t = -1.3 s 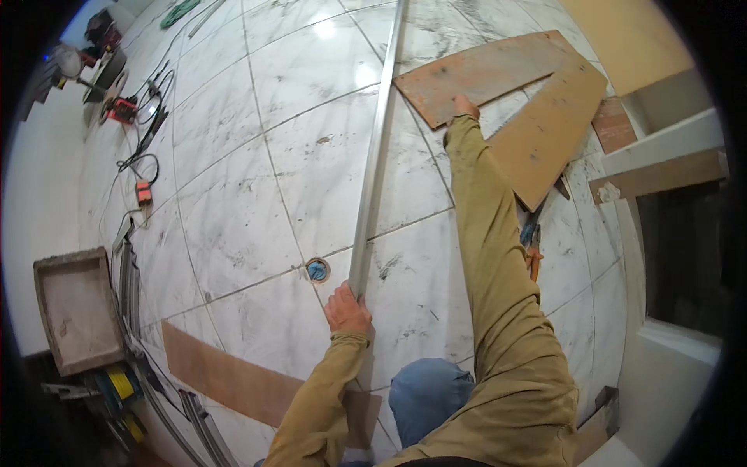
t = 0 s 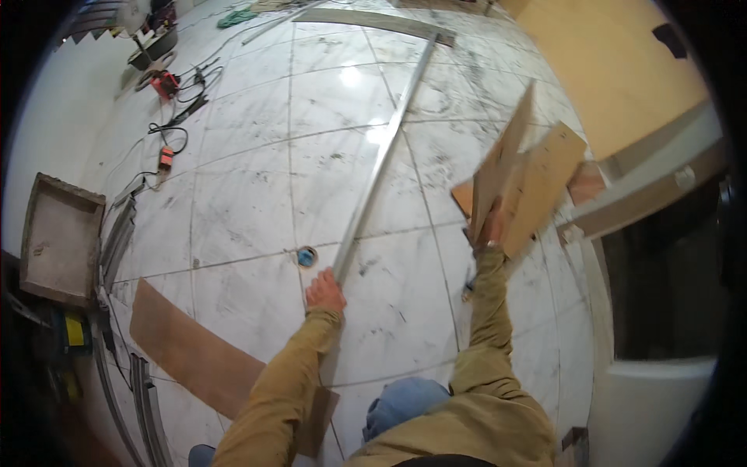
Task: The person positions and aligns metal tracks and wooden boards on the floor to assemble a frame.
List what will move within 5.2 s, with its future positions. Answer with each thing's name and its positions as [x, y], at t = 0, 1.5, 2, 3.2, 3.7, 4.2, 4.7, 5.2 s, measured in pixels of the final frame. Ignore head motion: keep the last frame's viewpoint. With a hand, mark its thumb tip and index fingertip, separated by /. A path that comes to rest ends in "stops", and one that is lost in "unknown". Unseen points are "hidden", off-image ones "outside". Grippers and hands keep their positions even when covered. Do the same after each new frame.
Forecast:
long metal square tube: [385, 146] [286, 356] [286, 356] [304, 325] [307, 324] [307, 312] [329, 281] [341, 271]
worn orange-gray board: [500, 163] [232, 426] [242, 404] [194, 419] [195, 427] [219, 383] [240, 389] [241, 383]
wide brown plywood board: [210, 368] [210, 368] [210, 368] [210, 368] [223, 396] [234, 332] [270, 341] [270, 341]
left hand: [337, 286]/[329, 268] [213, 408]/[222, 409] [222, 408]/[231, 405] [178, 410]/[179, 408] [186, 421]/[184, 418] [208, 380]/[208, 377] [226, 387]/[230, 384] [226, 384]/[230, 386]
right hand: [503, 198]/[485, 199] [271, 423]/[288, 415] [298, 351]/[304, 343] [292, 394]/[284, 394] [291, 395]/[282, 395] [286, 390]/[274, 390] [303, 380]/[297, 379] [312, 381]/[305, 379]

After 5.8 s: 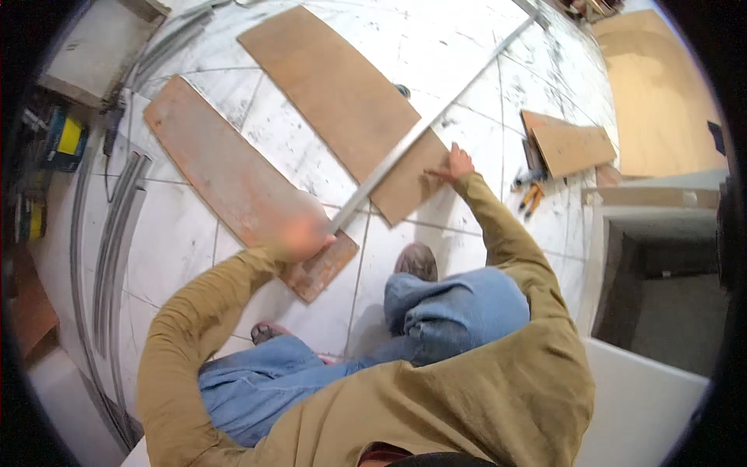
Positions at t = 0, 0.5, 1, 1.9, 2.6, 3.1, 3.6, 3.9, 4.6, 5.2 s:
long metal square tube: [426, 120] [433, 110] [449, 92] [463, 82] [419, 110] stops
worn orange-gray board: [233, 181] [233, 181] [233, 181] [233, 181] [233, 181] [233, 181] [226, 183] [210, 168] stops
wide brown plywood board: [344, 105] [354, 105] [425, 73] [415, 45] stops
long metal square tube: hidden hidden hidden hidden hidden [113, 280] [113, 280] [113, 280] [130, 235] [143, 227]
left hand: [332, 237]/[324, 220] [328, 251]/[325, 234] [326, 250]/[325, 233] [338, 234]/[329, 221] [341, 217]/[331, 194] [231, 275]/[227, 270] [294, 275]/[292, 269] [169, 245]/[164, 228] [144, 248]/[139, 243] [127, 323]/[125, 311]
right hand: [430, 172]/[457, 141] [427, 171]/[451, 146] [431, 178]/[447, 162] [434, 93]/[440, 99] [451, 68]/[446, 69] [300, 106]/[301, 99] [241, 147]/[244, 128] [255, 128]/[255, 114] [147, 217]/[127, 210] [168, 201]/[164, 195]

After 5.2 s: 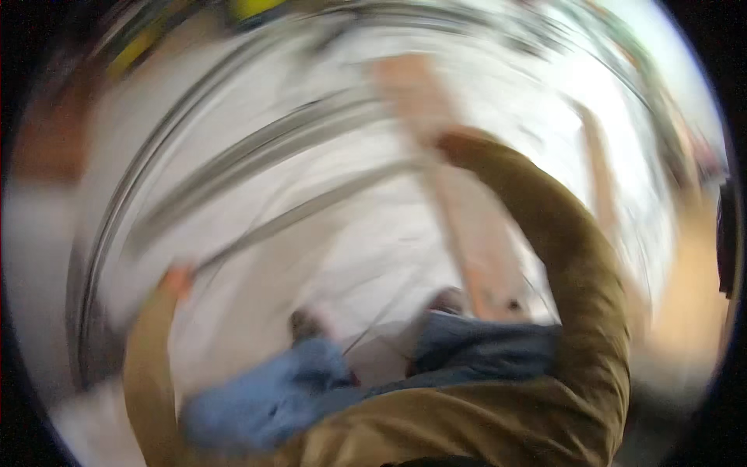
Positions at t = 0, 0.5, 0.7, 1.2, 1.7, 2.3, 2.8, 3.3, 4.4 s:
long metal square tube: [373, 177] [475, 138] [489, 164] [514, 189] [514, 193] [505, 203] [520, 184] [552, 140] [555, 82]
left hand: [241, 252]/[243, 233] [209, 246]/[216, 233] [231, 246]/[237, 233] [235, 303]/[235, 291] [300, 269]/[299, 254] [197, 282]/[196, 276] [282, 283]/[284, 262] [418, 208]/[422, 188] [476, 89]/[472, 82]
right hand: [410, 175]/[407, 165] [483, 148]/[476, 139] [500, 168]/[493, 160] [517, 185]/[512, 177] [474, 209]/[471, 198] [461, 225]/[456, 218] [472, 207]/[465, 203] [552, 145]/[551, 143] [571, 156]/[569, 146]

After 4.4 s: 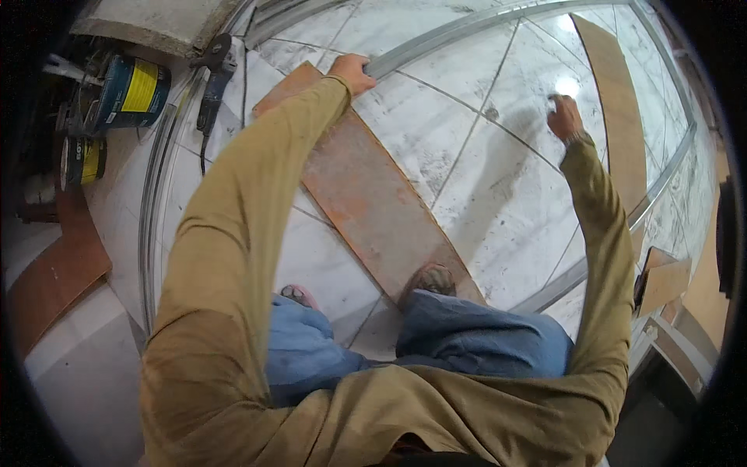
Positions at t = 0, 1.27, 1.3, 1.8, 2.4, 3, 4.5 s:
long metal square tube: [496, 14] [535, 40] [527, 37] [524, 31] [488, 12] [453, 20] [453, 20]
short metal square tube: hidden hidden hidden hidden hidden [223, 246] [386, 312]
left hand: [376, 81]/[372, 69] [392, 140]/[381, 121] [391, 142]/[380, 124] [390, 121]/[376, 105] [356, 83]/[352, 73] [223, 250]/[216, 232] [366, 331]/[371, 307]
right hand: [557, 110]/[553, 96] [472, 50]/[475, 60] [469, 51]/[471, 61] [468, 34]/[466, 45] [528, 148]/[542, 164] [487, 219]/[492, 215] [454, 381]/[467, 367]

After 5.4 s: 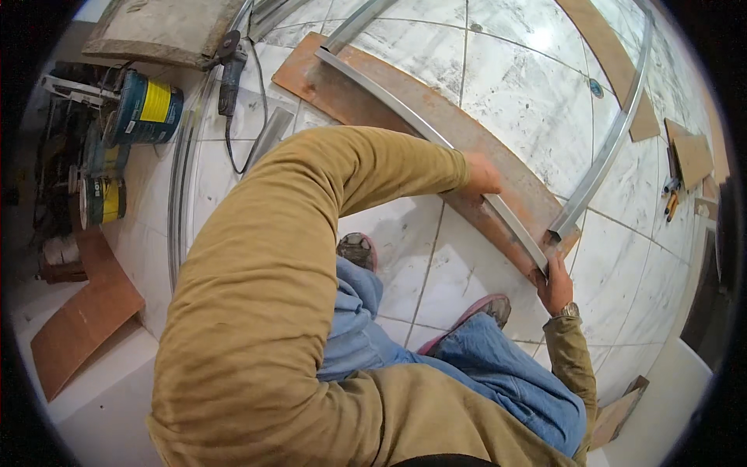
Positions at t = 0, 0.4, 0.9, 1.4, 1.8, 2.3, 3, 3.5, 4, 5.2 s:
long metal square tube: [626, 121] [626, 121] [626, 121] [632, 123] [625, 127] [605, 189] [631, 129] stops
short metal square tube: [449, 146] [467, 163] [480, 189] [454, 155] [456, 154] [473, 170] [463, 148] [445, 134] [440, 137] [483, 187]
left hand: [478, 201]/[484, 192] [477, 193]/[483, 189] [445, 158]/[458, 153] [426, 140]/[438, 136] [424, 133]/[430, 130] [413, 125]/[424, 116] [356, 76]/[356, 47] [319, 58]/[313, 51] [317, 61]/[308, 53] [515, 249]/[539, 225]
right hand: [537, 272]/[548, 265] [542, 270]/[549, 256] [568, 243]/[573, 246] [560, 212]/[573, 212] [568, 217]/[577, 225] [571, 225]/[577, 236] [597, 247]/[596, 255] [572, 293]/[580, 285] [568, 291]/[576, 282] [629, 267]/[631, 263]

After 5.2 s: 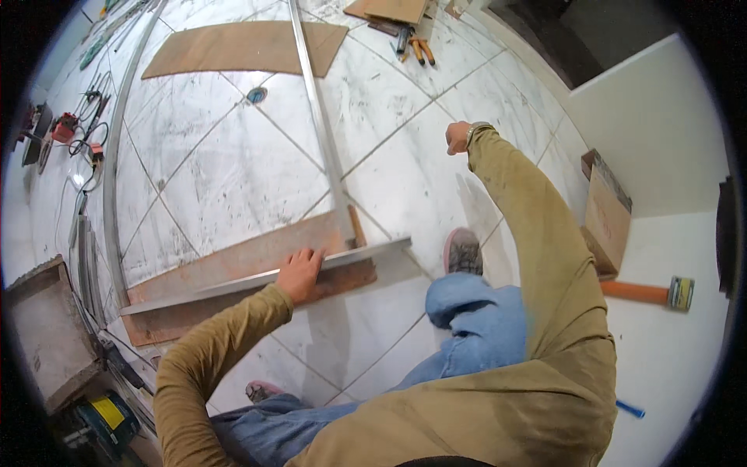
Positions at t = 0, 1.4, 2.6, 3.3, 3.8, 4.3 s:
tan wooden plank: [397, 9] [451, 52] [492, 130] [484, 120] [453, 130] [481, 110]
left hand: [327, 286]/[323, 249] [331, 259]/[338, 235] [354, 245]/[328, 210] [371, 259]/[336, 220] [374, 255]/[330, 221] [355, 238]/[330, 219]
right hand: [453, 147]/[454, 140] [468, 61]/[460, 63] [519, 151]/[512, 147] [546, 166]/[551, 175] [514, 160]/[519, 172] [522, 128]/[527, 139]

